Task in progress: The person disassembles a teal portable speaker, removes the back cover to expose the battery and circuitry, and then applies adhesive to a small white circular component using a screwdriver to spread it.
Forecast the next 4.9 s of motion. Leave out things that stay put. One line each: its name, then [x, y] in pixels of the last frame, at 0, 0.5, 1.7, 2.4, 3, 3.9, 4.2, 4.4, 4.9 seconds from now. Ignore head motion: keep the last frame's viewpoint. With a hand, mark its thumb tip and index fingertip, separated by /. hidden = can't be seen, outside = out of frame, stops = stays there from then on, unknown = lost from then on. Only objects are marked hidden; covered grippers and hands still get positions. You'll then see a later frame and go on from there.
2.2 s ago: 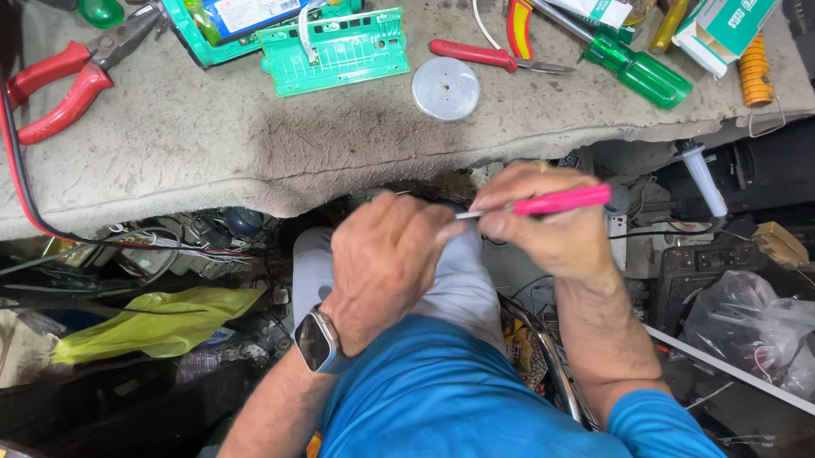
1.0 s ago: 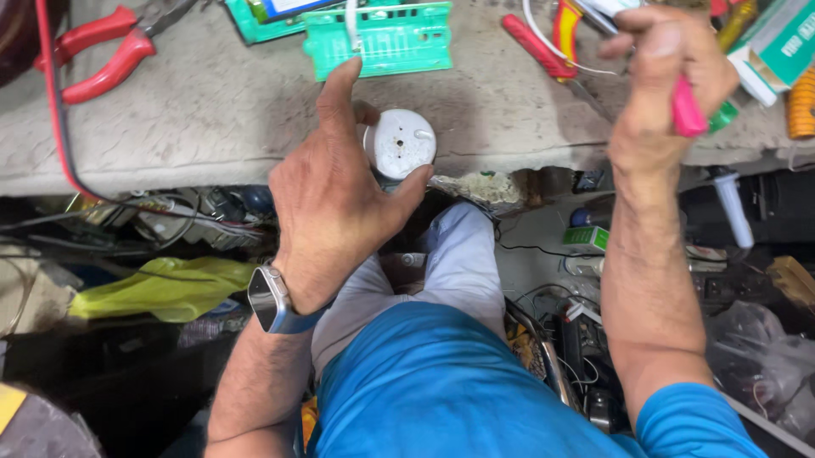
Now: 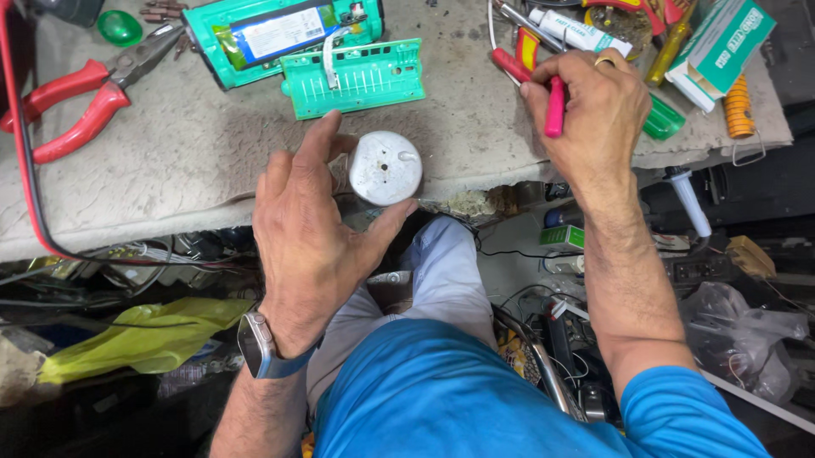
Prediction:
pink-handled screwdriver: [555, 102] [564, 73] [613, 78] [595, 109] [576, 119] [576, 112] [572, 119] [572, 116] [573, 111]
white round plastic component: [385, 167] [455, 146] [463, 140] [473, 122] [471, 106] stops
left hand: [403, 202]/[328, 115] [464, 187]/[430, 90] [293, 246]/[256, 261] [485, 173]/[448, 94] [482, 161]/[448, 94] stops
right hand: [529, 95]/[541, 82] [535, 58]/[559, 44] [579, 70]/[587, 47] [539, 121]/[562, 109] [519, 131]/[546, 119] stops

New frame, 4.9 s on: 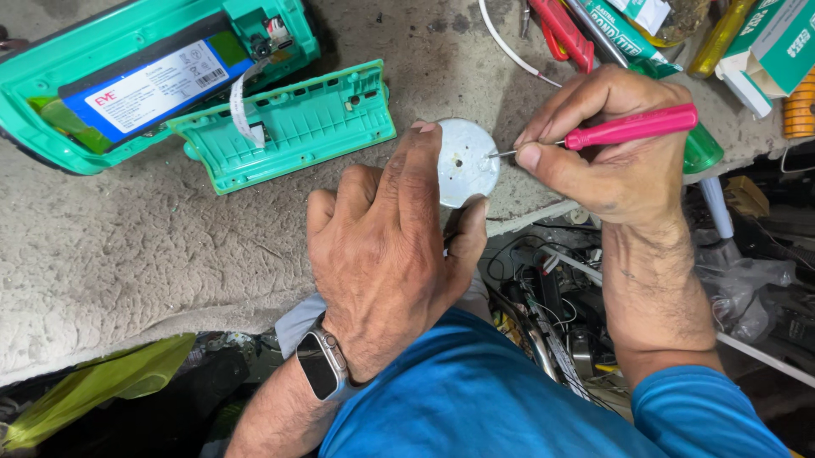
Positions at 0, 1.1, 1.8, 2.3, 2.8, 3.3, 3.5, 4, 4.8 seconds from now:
pink-handled screwdriver: [596, 135] [593, 141] [593, 150] [596, 149] [592, 142] [607, 136] [603, 142] [613, 157] [520, 151]
left hand: [475, 207]/[425, 129] [476, 206]/[421, 128] [476, 208]/[437, 132] [476, 210]/[438, 144] [478, 210]/[444, 143] [474, 212]/[441, 145] [475, 212]/[441, 149] [479, 208]/[442, 148] [479, 204]/[438, 154]
right hand: [524, 149]/[557, 142] [523, 151]/[557, 141] [520, 155]/[555, 143] [522, 150]/[557, 141] [517, 148]/[551, 148] [539, 147]/[571, 132] [533, 160]/[565, 142] [607, 194]/[568, 138] [544, 160]/[537, 147]

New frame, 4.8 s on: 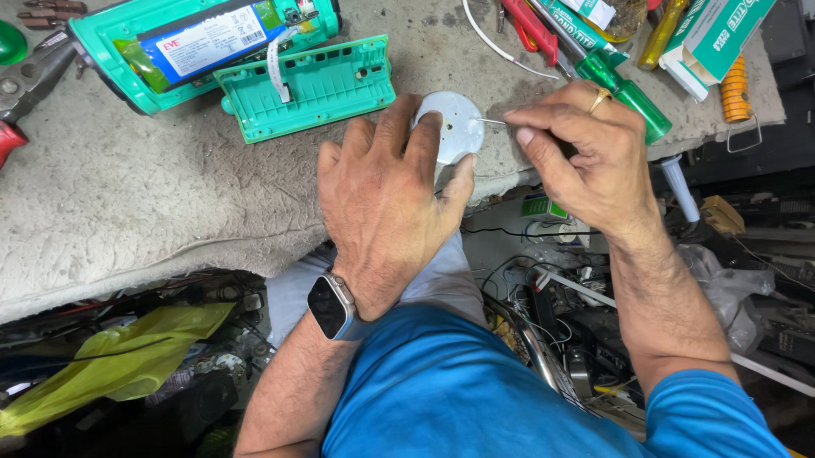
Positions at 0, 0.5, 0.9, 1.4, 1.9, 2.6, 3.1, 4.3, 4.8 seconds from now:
pink-handled screwdriver: [500, 122] [498, 123] [499, 123] [496, 127] [492, 125] [490, 134] stops
right hand: [522, 131]/[515, 117] [517, 135]/[512, 122] [518, 134]/[512, 126] [518, 136]/[510, 122] [514, 136]/[507, 119] [515, 141]/[508, 124] [511, 136]/[505, 122] [515, 149]/[508, 132] [513, 144]/[506, 127]

